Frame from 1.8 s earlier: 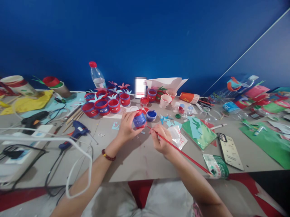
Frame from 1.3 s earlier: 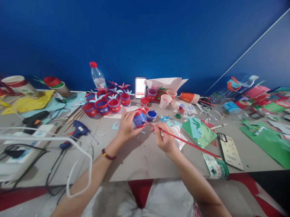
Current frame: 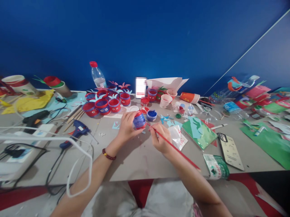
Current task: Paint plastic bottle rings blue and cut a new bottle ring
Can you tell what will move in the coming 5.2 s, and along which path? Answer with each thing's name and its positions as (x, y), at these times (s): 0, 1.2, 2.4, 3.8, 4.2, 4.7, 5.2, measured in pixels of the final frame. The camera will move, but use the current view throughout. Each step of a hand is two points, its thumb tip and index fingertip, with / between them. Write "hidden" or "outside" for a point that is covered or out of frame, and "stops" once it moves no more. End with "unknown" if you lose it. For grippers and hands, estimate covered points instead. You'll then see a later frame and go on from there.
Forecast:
red and blue painted bottle ring: (139, 121) (141, 123) (141, 123) (146, 122) (143, 121) stops
long red paintbrush: (171, 145) (175, 140) (184, 137) (168, 134) (183, 122) (178, 121) (183, 125)
right hand: (152, 128)/(150, 131) (149, 131)/(146, 132) (159, 123)/(156, 127) (153, 129)/(155, 117) (170, 115)/(162, 113) (158, 119)/(158, 121) (160, 119)/(159, 121)

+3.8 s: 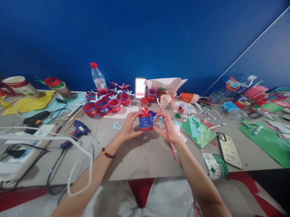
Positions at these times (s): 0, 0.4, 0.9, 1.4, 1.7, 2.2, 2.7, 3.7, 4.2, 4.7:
red and blue painted bottle ring: (146, 122) (143, 121) (142, 122) stops
long red paintbrush: (167, 133) (183, 122) (177, 121) (182, 124) (178, 136) (185, 127) (179, 137) (176, 138) (183, 132) (178, 135)
right hand: (153, 129)/(155, 117) (169, 115)/(161, 113) (158, 119)/(158, 121) (160, 119)/(159, 121) (154, 126)/(152, 127) (160, 120)/(158, 123) (156, 125)/(153, 125) (153, 127)/(150, 127) (158, 122)/(156, 124) (153, 126)/(151, 128)

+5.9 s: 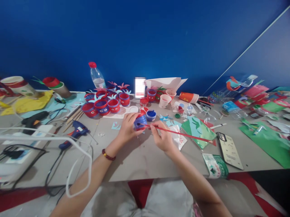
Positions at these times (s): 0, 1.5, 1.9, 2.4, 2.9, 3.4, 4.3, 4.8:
long red paintbrush: (177, 133) (173, 141) (170, 146) (174, 139) (172, 143) (182, 134) (178, 133) (173, 143)
right hand: (152, 127)/(150, 129) (152, 128)/(151, 130) (146, 134)/(143, 135) (155, 126)/(152, 129) (148, 132)/(145, 133) (158, 123)/(156, 125) (157, 123)/(155, 125) (149, 131)/(146, 131)

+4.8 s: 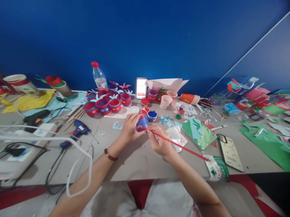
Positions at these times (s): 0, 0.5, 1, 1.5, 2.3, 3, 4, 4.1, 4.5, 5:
red and blue painted bottle ring: (142, 122) (143, 122) (146, 123) (148, 124) (144, 123) stops
long red paintbrush: (174, 143) (187, 134) (165, 134) (160, 131) (188, 119) (189, 120) (185, 127) (183, 130) (179, 131) (183, 130)
left hand: (145, 127)/(144, 115) (145, 128)/(143, 114) (144, 131)/(141, 112) (146, 134)/(145, 112) (143, 130)/(143, 113) stops
right hand: (150, 132)/(147, 131) (162, 121)/(160, 124) (151, 133)/(159, 119) (152, 133)/(153, 119) (171, 115)/(163, 116) (165, 116)/(162, 118) (161, 120)/(158, 122) (159, 122)/(156, 123) (153, 127)/(150, 127) (159, 122)/(156, 122)

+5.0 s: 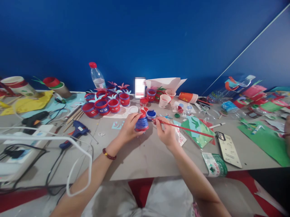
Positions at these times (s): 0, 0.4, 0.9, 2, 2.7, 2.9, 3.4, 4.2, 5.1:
long red paintbrush: (181, 128) (180, 126) (181, 128) (178, 135) (181, 129) (177, 138) (174, 134) (174, 138) (174, 141)
right hand: (158, 121)/(154, 121) (155, 123)/(152, 125) (157, 120)/(154, 121) (153, 126)/(149, 126) (157, 122)/(154, 122) (154, 125)/(150, 126) (150, 129)/(146, 128) (149, 130)/(146, 131) (152, 128)/(148, 128)

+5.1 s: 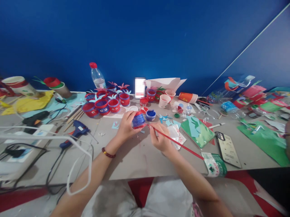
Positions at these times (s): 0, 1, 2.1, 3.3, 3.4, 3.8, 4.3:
long red paintbrush: (173, 140) (170, 138) (168, 142) (172, 135) (175, 134) (168, 141) (170, 134)
right hand: (152, 128)/(148, 128) (151, 127)/(148, 127) (146, 131)/(142, 130) (150, 127)/(146, 127) (153, 125)/(149, 125) (149, 128)/(145, 127) (147, 127)/(143, 127)

